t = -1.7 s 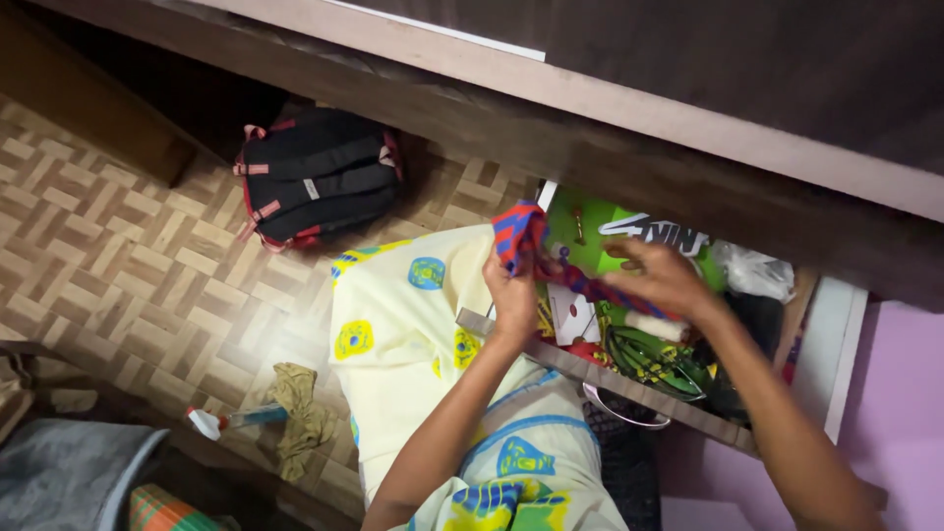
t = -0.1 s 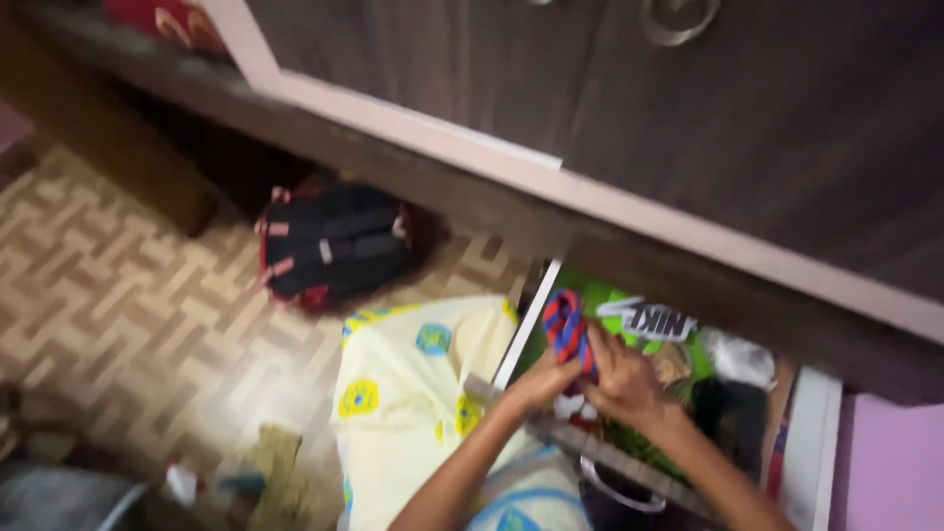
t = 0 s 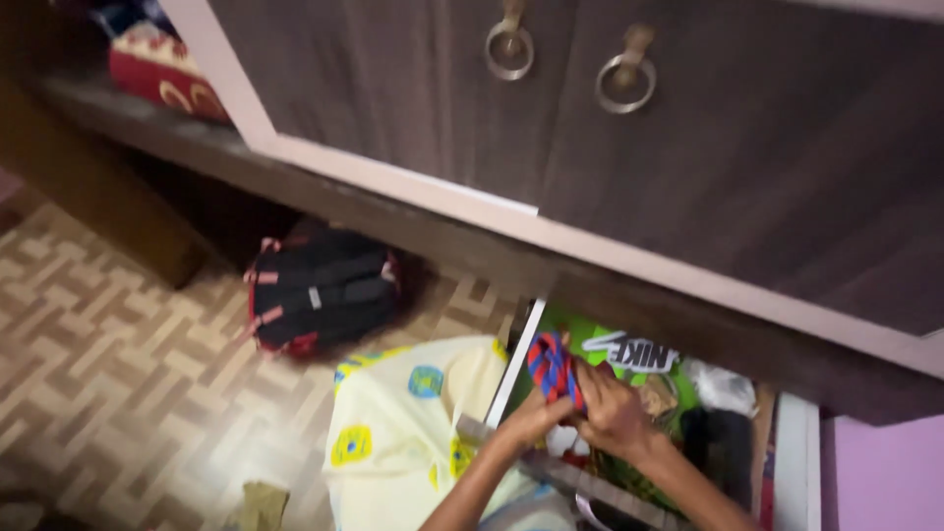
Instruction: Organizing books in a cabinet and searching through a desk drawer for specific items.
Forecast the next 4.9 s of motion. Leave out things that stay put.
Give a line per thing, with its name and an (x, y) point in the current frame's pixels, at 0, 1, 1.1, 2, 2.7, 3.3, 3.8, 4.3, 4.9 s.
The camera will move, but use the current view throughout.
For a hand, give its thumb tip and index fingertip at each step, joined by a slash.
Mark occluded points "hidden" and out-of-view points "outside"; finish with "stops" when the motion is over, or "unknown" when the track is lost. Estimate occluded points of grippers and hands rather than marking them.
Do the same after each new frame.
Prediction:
red and blue striped tie: (553, 369) hidden hidden hidden hidden hidden outside hidden hidden
small red and gold trinket: hidden hidden hidden hidden (584, 362) (630, 333) hidden hidden hidden
left hand: (579, 400)/(576, 368) (576, 391)/(549, 341) (576, 388)/(548, 339) (534, 364)/(520, 324) (574, 370)/(574, 342) (577, 399)/(562, 342) (569, 395)/(556, 341) (574, 404)/(567, 352) (584, 386)/(577, 335)

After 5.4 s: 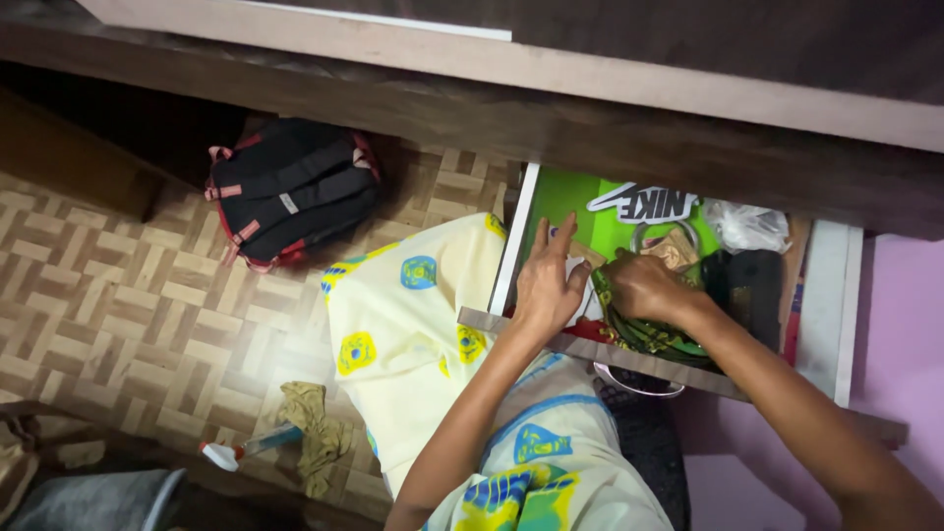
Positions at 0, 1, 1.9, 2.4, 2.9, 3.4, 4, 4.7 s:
beige cloth wristband: (652, 317) (652, 317) (609, 271) (603, 259) (581, 244) (563, 243) (569, 250) (550, 258)
white ID card with red lanyard: (587, 295) (587, 295) (587, 295) (587, 295) (587, 295) (561, 299) (610, 249) (552, 229)
left hand: (582, 268)/(567, 213) (567, 256)/(517, 193) (556, 249)/(543, 219) (590, 269)/(529, 194) (566, 259)/(540, 206) (550, 254)/(517, 206) (556, 257)/(530, 214) (555, 256)/(532, 217)
right hand: (621, 292)/(616, 282) (644, 219)/(640, 217) (615, 274)/(624, 263) (616, 264)/(608, 259) (580, 302)/(600, 284) (563, 312)/(566, 300) (614, 230)/(598, 224) (601, 223)/(593, 219)

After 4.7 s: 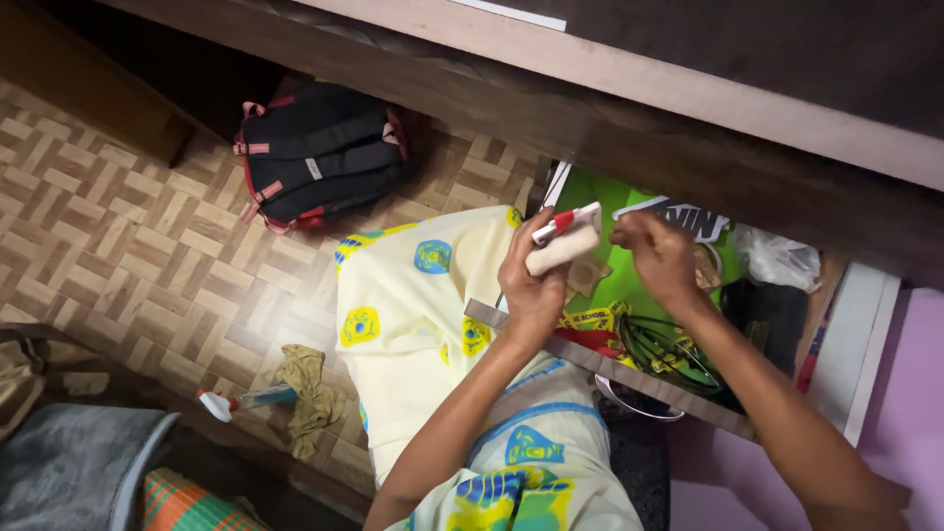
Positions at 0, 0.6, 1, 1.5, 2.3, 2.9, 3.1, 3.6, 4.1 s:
beige cloth wristband: (563, 251) (554, 248) (567, 252) (572, 248) (549, 246) (504, 230) (504, 231) (496, 233) (433, 220)
white ID card with red lanyard: (569, 223) (556, 220) (571, 229) (577, 219) (561, 206) (525, 196) (525, 197) (522, 199) (457, 186)
medal with yellow printed ribbon: (587, 277) (573, 292) (599, 261) (609, 245) (561, 241) (536, 232) (536, 232) (534, 232) (470, 216)
left hand: (570, 251)/(551, 208) (561, 255)/(543, 207) (573, 259)/(561, 214) (575, 262)/(570, 218) (580, 248)/(557, 204) (534, 233)/(499, 197) (534, 233)/(502, 196) (529, 235)/(502, 205) (468, 217)/(431, 191)
right hand: (621, 224)/(614, 219) (596, 285)/(592, 277) (616, 253)/(613, 235) (637, 247)/(633, 235) (598, 244)/(602, 219) (564, 285)/(561, 249) (570, 297)/(572, 291) (561, 303)/(567, 287) (618, 259)/(604, 250)

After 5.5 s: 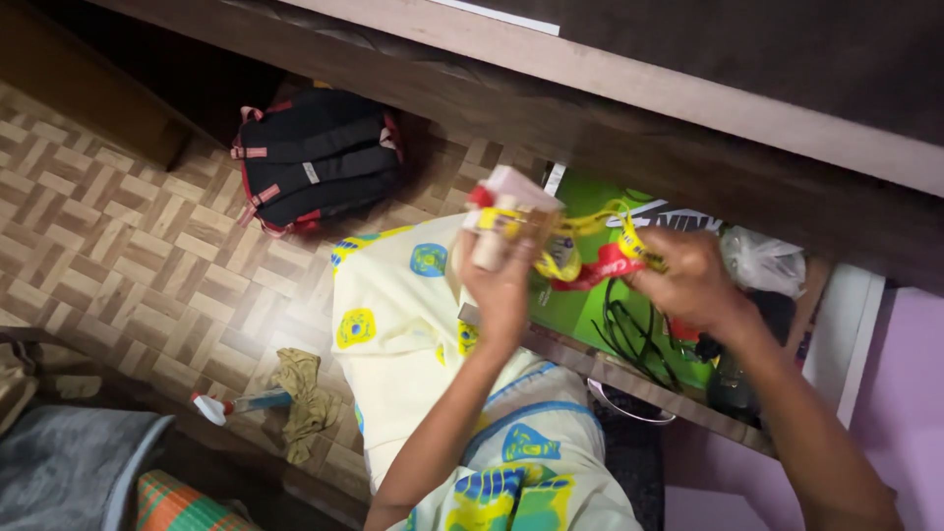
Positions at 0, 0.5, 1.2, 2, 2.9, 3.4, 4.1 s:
beige cloth wristband: (494, 236) (576, 262) (286, 375) outside outside outside outside
white ID card with red lanyard: (516, 196) (590, 220) (220, 378) outside outside outside outside
medal with yellow printed ribbon: (534, 229) (604, 245) (427, 268) outside outside outside outside
left hand: (528, 241)/(493, 206) (626, 306)/(565, 214) (384, 334)/(328, 293) outside outside outside outside
right hand: (624, 271)/(623, 242) (622, 269)/(613, 259) (419, 330)/(411, 312) outside outside outside outside

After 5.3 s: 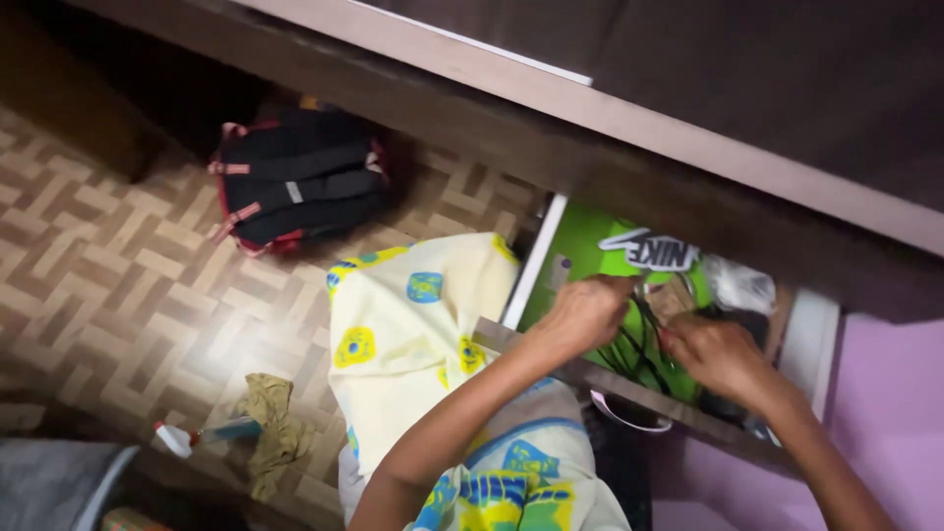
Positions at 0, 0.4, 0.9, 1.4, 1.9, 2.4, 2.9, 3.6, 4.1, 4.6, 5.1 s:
black hairband: (637, 336) (637, 336) (629, 321) (641, 286) (628, 267) (647, 286) (647, 278) (654, 285) hidden outside hidden
black-framed eyeglasses: (646, 366) (646, 366) (646, 366) (646, 366) (633, 344) (641, 311) (636, 302) (651, 291) hidden hidden hidden
left hand: (626, 309)/(636, 286) (613, 304)/(625, 279) (616, 303)/(626, 270) (614, 296)/(616, 243) (615, 281)/(606, 238) (632, 303)/(622, 245) (638, 314)/(644, 257) (644, 313)/(678, 260) unknown
right hand: (673, 342)/(669, 330) (657, 316)/(657, 303) (657, 308)/(654, 298) (654, 286)/(656, 282) (638, 322)/(637, 313) (659, 290)/(654, 288) (657, 286)/(654, 284) (671, 309)/(661, 297) (641, 227)/(639, 220) unknown

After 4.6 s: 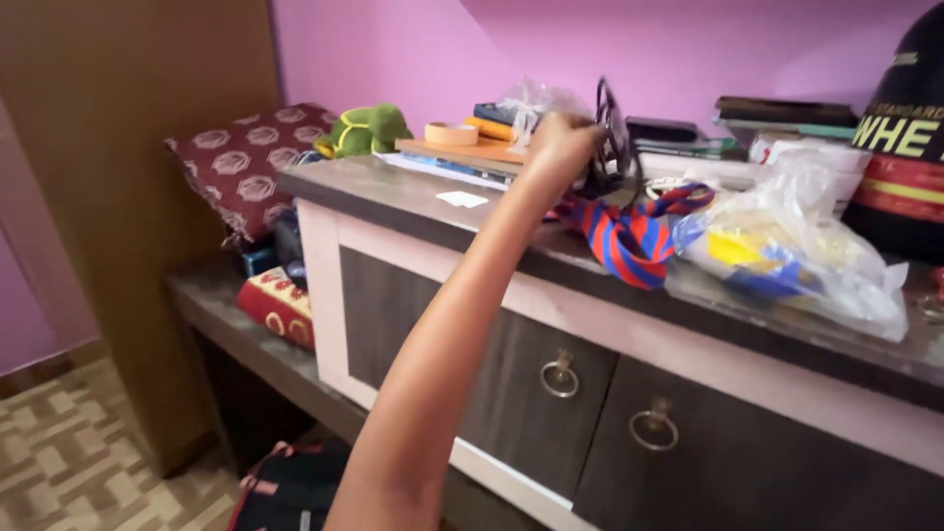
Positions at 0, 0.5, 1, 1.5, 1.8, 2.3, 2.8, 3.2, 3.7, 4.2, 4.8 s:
black hairband: (619, 148) (639, 187) hidden hidden hidden hidden hidden hidden hidden hidden hidden
black-framed eyeglasses: (609, 133) (648, 190) hidden hidden hidden hidden hidden hidden hidden hidden hidden
left hand: (607, 119)/(614, 118) (604, 158)/(616, 121) outside outside outside outside outside outside outside outside outside

